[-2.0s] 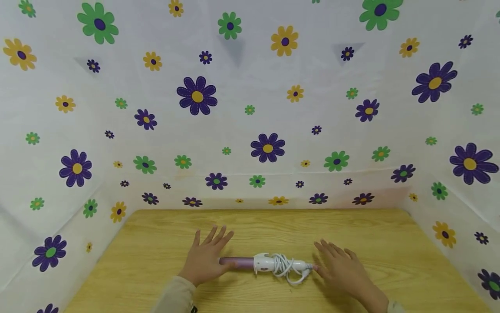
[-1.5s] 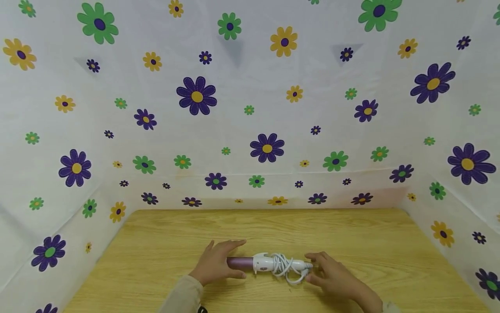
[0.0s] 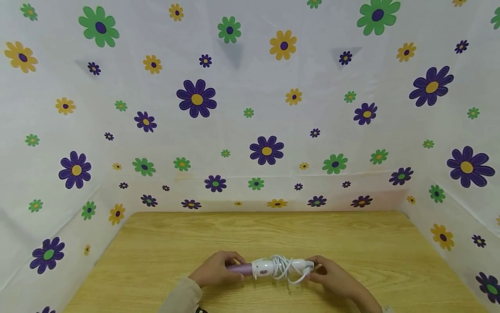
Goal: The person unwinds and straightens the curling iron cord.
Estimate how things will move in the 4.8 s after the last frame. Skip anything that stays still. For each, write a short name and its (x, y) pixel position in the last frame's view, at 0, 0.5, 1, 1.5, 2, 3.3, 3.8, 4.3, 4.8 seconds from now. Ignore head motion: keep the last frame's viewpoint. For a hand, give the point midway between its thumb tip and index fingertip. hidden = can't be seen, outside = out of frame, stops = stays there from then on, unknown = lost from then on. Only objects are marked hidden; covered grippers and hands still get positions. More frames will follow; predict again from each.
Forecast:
pink and white curling iron with cord: (266, 268) (265, 262) (261, 263) (261, 263) (259, 261) (258, 261) (256, 253) (258, 261) (253, 254)
left hand: (247, 268) (245, 263) (242, 263) (243, 263) (241, 261) (240, 260) (237, 255) (240, 261) (234, 255)
right hand: (304, 266) (304, 258) (301, 261) (300, 260) (300, 258) (291, 263) (302, 268) (315, 258) (327, 256)

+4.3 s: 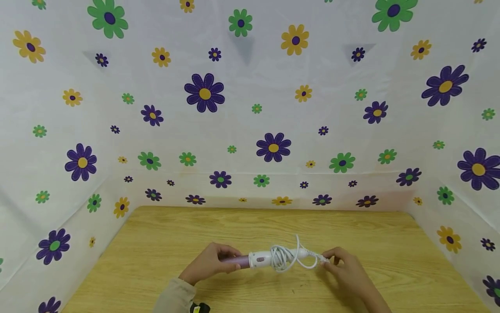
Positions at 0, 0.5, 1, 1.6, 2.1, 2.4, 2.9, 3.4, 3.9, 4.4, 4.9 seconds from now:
pink and white curling iron with cord: (263, 258) (258, 251) (256, 252) (256, 255) (256, 256) (255, 256) (256, 256) (254, 255) (252, 252) stops
left hand: (244, 258) (238, 252) (236, 253) (236, 254) (236, 255) (236, 255) (236, 255) (234, 254) stops
right hand: (320, 256) (333, 255) (349, 266) (355, 265) (351, 248) (331, 236) (303, 235) (296, 240) (311, 243) (320, 232) (343, 246)

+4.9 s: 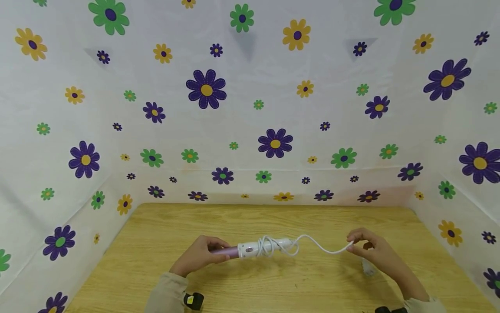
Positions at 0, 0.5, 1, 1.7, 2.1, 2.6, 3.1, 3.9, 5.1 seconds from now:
right hand: (345, 241) (342, 245) (340, 242) (318, 246) (306, 247) (300, 256) (308, 244) (326, 250) (329, 234)

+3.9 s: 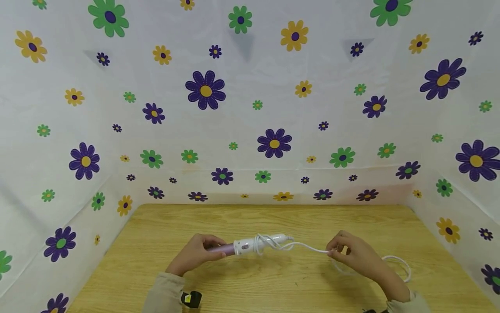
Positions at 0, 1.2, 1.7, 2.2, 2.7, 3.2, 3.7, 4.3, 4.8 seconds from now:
right hand: (325, 248) (328, 233) (344, 230) (338, 238) (324, 226) (295, 228) (291, 231) (294, 233) (301, 236)

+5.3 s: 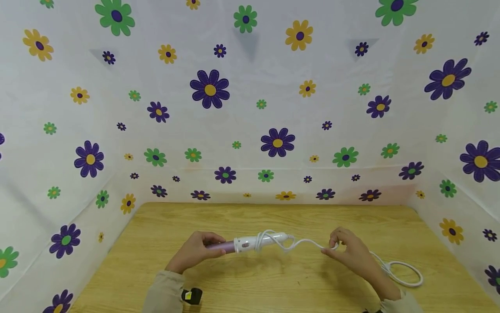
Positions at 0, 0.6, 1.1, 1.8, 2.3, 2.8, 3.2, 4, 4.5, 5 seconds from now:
right hand: (325, 247) (338, 235) (353, 237) (348, 237) (323, 229) (296, 233) (293, 242) (286, 248) (291, 247) (307, 232)

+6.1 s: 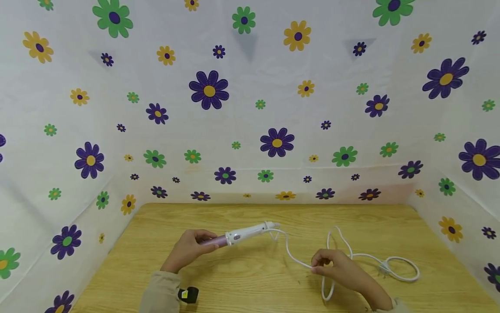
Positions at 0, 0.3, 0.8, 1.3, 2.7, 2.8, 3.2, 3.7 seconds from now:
pink and white curling iron with cord: (241, 235) (242, 234) (242, 236) (241, 238) (239, 240) (236, 240) (217, 236) (212, 247)
left hand: (221, 239) (222, 239) (222, 240) (223, 240) (219, 242) (217, 242) (199, 242) (194, 252)
right hand: (311, 265) (312, 259) (288, 232) (277, 234) (315, 222) (319, 222) (332, 221) (317, 230)

